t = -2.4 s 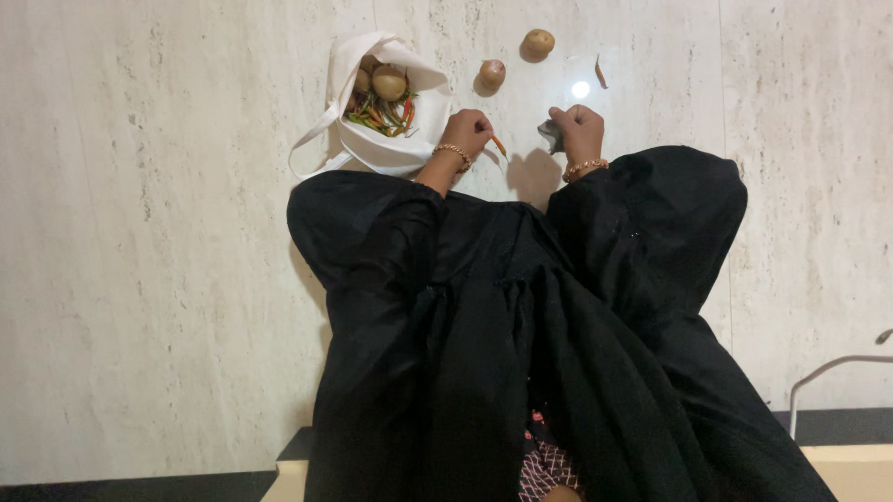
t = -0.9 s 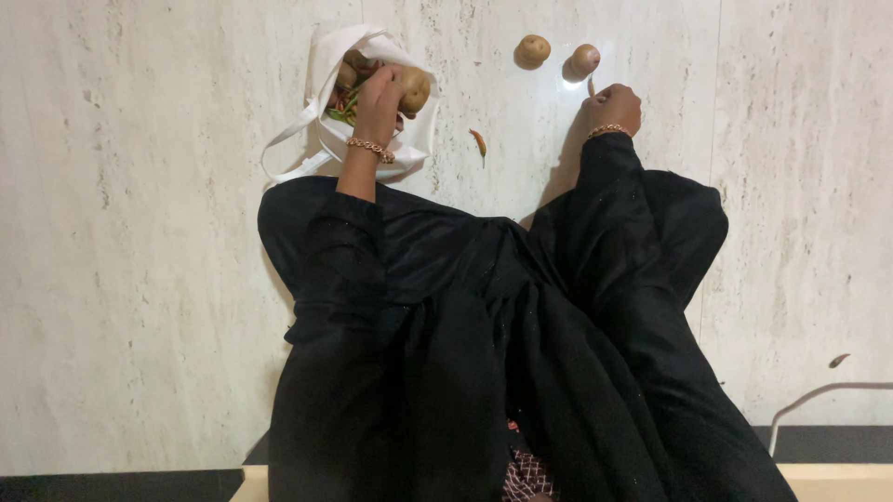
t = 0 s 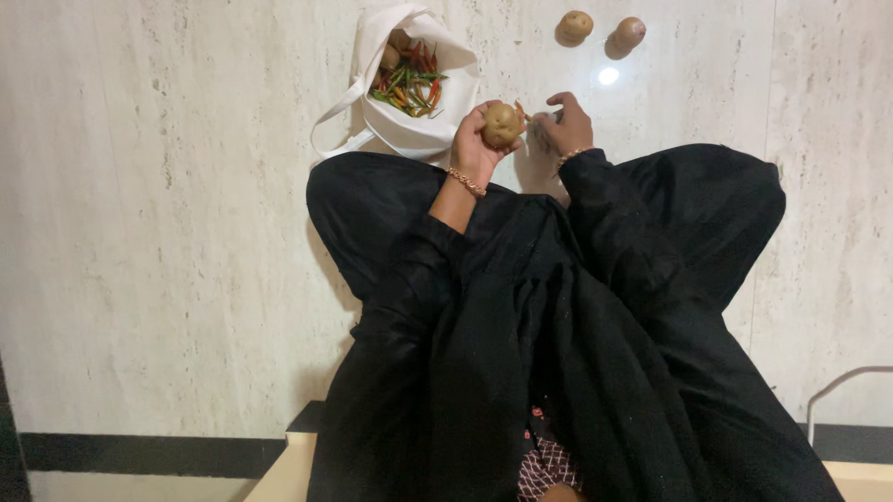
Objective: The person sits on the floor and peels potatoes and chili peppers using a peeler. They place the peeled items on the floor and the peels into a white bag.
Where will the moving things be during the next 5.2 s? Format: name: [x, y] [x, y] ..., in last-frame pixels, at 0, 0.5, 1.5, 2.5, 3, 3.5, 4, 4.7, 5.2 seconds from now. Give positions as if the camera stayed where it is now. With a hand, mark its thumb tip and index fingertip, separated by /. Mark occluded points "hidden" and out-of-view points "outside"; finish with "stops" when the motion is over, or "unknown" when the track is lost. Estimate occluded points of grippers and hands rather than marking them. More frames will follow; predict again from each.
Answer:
large brown potato: [501, 124] [520, 163] [516, 157] [509, 151] [528, 165] [513, 158] [510, 147] [526, 154] [526, 151]
small grey peeler: [541, 132] [536, 149] [526, 162] [528, 153] [548, 145] [525, 147] [531, 146] [547, 143] [547, 141]
brownish chili pepper: [530, 119] [535, 143] stops
left hand: [478, 116]/[496, 105] [513, 138]/[525, 140] [503, 130]/[523, 157] [495, 120]/[523, 139] [517, 130]/[536, 155] [509, 128]/[519, 141] [513, 130]/[517, 134] [529, 146]/[525, 140] [529, 151]/[526, 136]
right hand: [538, 120]/[551, 104] [539, 152]/[534, 136] [522, 162]/[522, 150] [526, 159]/[527, 146] [547, 141]/[544, 136] [529, 170]/[521, 156] [536, 155]/[533, 141] [546, 145]/[546, 131] [549, 144]/[549, 130]

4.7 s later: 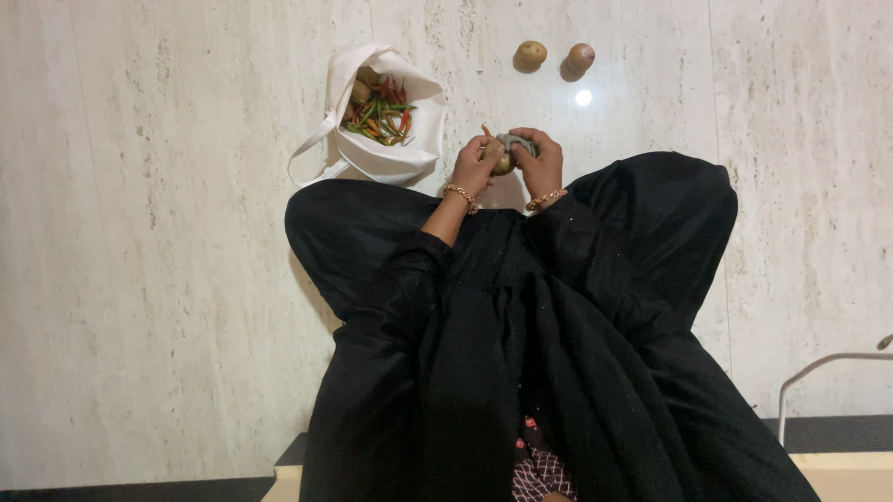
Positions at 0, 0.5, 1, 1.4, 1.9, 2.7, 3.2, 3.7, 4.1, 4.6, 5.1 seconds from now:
large brown potato: [498, 158] [498, 155] [499, 156] [494, 156] [493, 164] [529, 158] [552, 155] [551, 151] [544, 146] [525, 151] [519, 140]
small grey peeler: [515, 144] [514, 141] [511, 139] [506, 141] [505, 150] [532, 109] [567, 114] [578, 139] [561, 130] [535, 139] [543, 142]
left hand: [500, 150]/[497, 145] [500, 154]/[497, 141] [503, 165]/[493, 143] [501, 163]/[492, 147] [492, 156]/[488, 151] [485, 143]/[485, 136] [518, 168]/[515, 143] [553, 155]/[545, 135] [532, 135]/[552, 148] [518, 125]/[531, 156] [516, 133]/[514, 129]
right hand: [514, 145]/[513, 133] [516, 143]/[514, 131] [515, 139]/[513, 128] [509, 146]/[510, 133] [504, 152]/[503, 142] [546, 114]/[551, 107] [575, 106]/[580, 106] [582, 137]/[585, 131] [567, 122]/[567, 119] [537, 141]/[541, 130] [542, 144]/[546, 132]

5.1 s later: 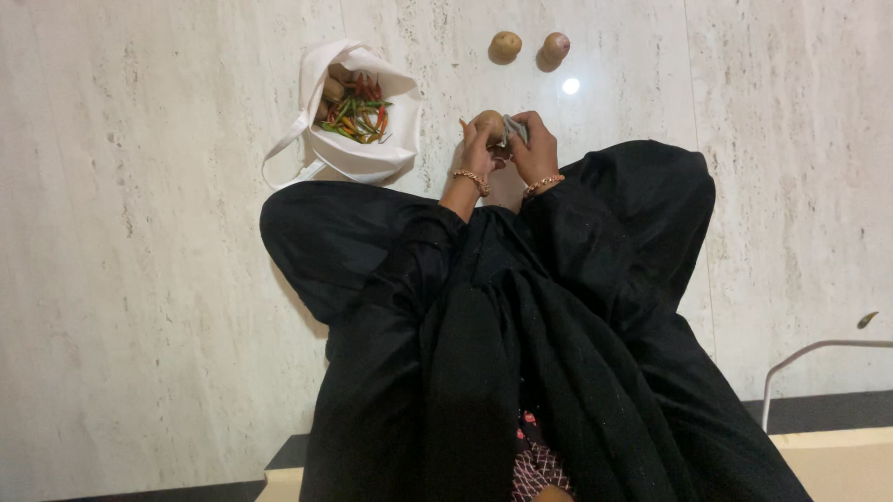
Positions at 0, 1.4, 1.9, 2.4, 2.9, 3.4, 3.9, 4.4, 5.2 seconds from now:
large brown potato: [490, 128] [483, 131] [505, 127] [475, 85] [493, 32] [520, 12] stops
small grey peeler: [513, 131] [496, 126] [525, 121] [521, 142] [498, 153] [499, 150] [503, 148] [499, 144] [503, 154]
left hand: [486, 122]/[485, 118] [463, 122]/[485, 125] [498, 118]/[500, 115] [485, 94]/[465, 70] [498, 51]/[489, 18] [518, 40]/outside [520, 39]/outside [524, 57]/outside [391, 115]/[390, 108]
right hand: [512, 133]/[515, 121] [500, 145]/[500, 125] [527, 116]/[517, 122] [517, 147]/[535, 131] [496, 172]/[533, 112] [497, 169]/[535, 113] [499, 166]/[537, 109] [496, 162]/[534, 104] [506, 166]/[541, 111]

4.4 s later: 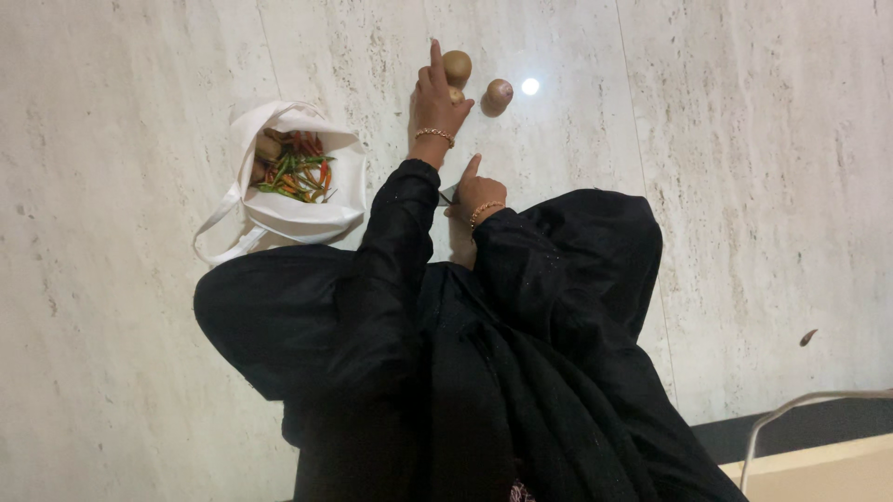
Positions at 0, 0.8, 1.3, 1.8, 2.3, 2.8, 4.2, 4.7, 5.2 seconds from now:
small pale potato: hidden hidden hidden hidden [348, 162] [351, 156] [349, 160] [429, 219] [424, 203]
small grey peeler: [449, 195] [454, 205] [457, 228] [452, 253] [449, 239] [441, 234] [438, 238] [434, 243] [435, 229]
left hand: [470, 106]/[432, 44] [331, 179]/[329, 172] [281, 162]/[272, 140] [279, 160]/[280, 150] [347, 181]/[328, 148] [350, 172]/[328, 143] [369, 175]/[344, 157] [426, 209]/[437, 220] [420, 197]/[433, 204]
right hand: [448, 215]/[482, 153] [458, 219]/[490, 161] [469, 237]/[464, 217] [463, 256]/[459, 243] [457, 243]/[455, 230] [449, 240]/[450, 228] [446, 239]/[448, 228] [438, 248]/[439, 237] [440, 230]/[441, 219]

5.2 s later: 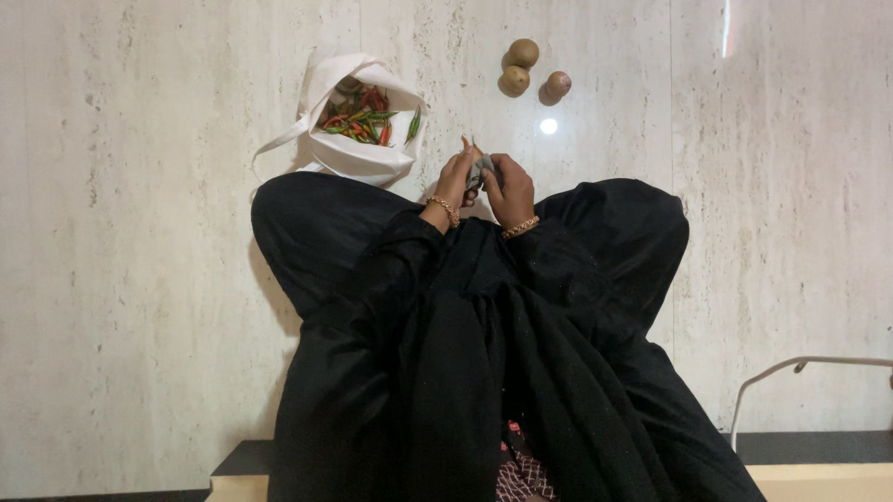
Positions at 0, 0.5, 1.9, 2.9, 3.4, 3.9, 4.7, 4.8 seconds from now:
small pale potato: [470, 158] [471, 157] [473, 174] [478, 178] [474, 178] [473, 177] [463, 159] [462, 162]
left hand: [469, 148]/[477, 162] [461, 150]/[476, 146] [475, 155]/[478, 177] [474, 160]/[483, 170] [471, 154]/[478, 184] [470, 154]/[480, 183] [449, 146]/[467, 164] [452, 150]/[467, 163]
right hand: [486, 171]/[489, 162] [489, 170]/[491, 158] [492, 175]/[486, 153] [496, 172]/[489, 153] [495, 168]/[492, 151] [491, 166]/[491, 154] [478, 177]/[481, 167] [473, 183]/[474, 170]

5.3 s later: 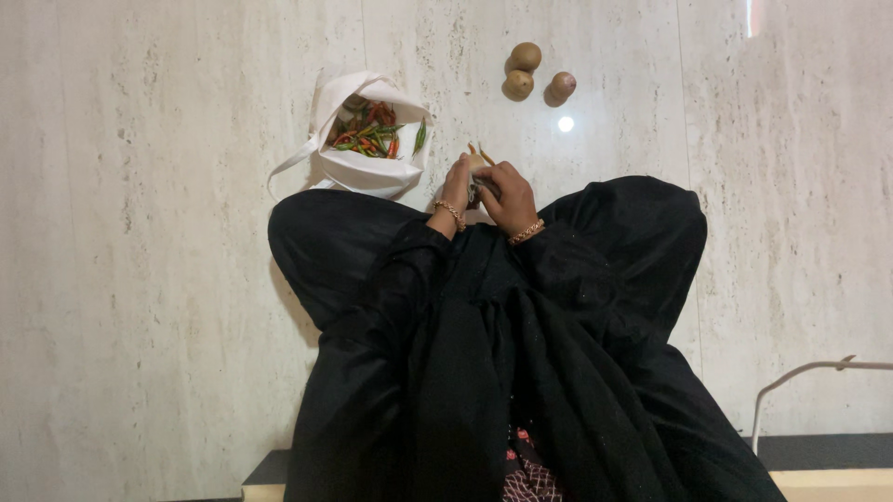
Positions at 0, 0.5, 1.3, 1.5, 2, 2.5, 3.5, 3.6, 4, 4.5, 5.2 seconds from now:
small pale potato: [474, 165] [472, 161] [486, 181] [486, 172] [485, 178] [486, 182] [476, 174] [487, 185] [482, 169] [488, 182] [479, 174]
small grey peeler: [480, 185] [476, 178] [498, 167] [502, 162] [495, 168] [497, 169] [486, 178] [500, 171] [496, 175] [503, 175] [494, 177]
left hand: [461, 156]/[476, 161] [459, 152]/[479, 169] [483, 163]/[494, 174] [480, 159]/[491, 167] [482, 161]/[493, 171] [484, 166]/[492, 172] [480, 167]/[488, 170] [490, 175]/[494, 181] [477, 158]/[481, 162] [493, 169]/[492, 184] [474, 160]/[486, 177]
right hand: [483, 186]/[483, 173] [483, 180]/[487, 165] [501, 167]/[502, 158] [504, 164]/[500, 159] [501, 163]/[504, 156] [504, 169]/[504, 150] [498, 178]/[492, 162] [510, 173]/[503, 156] [499, 183]/[495, 167] [502, 178]/[499, 159] [494, 187]/[491, 169]

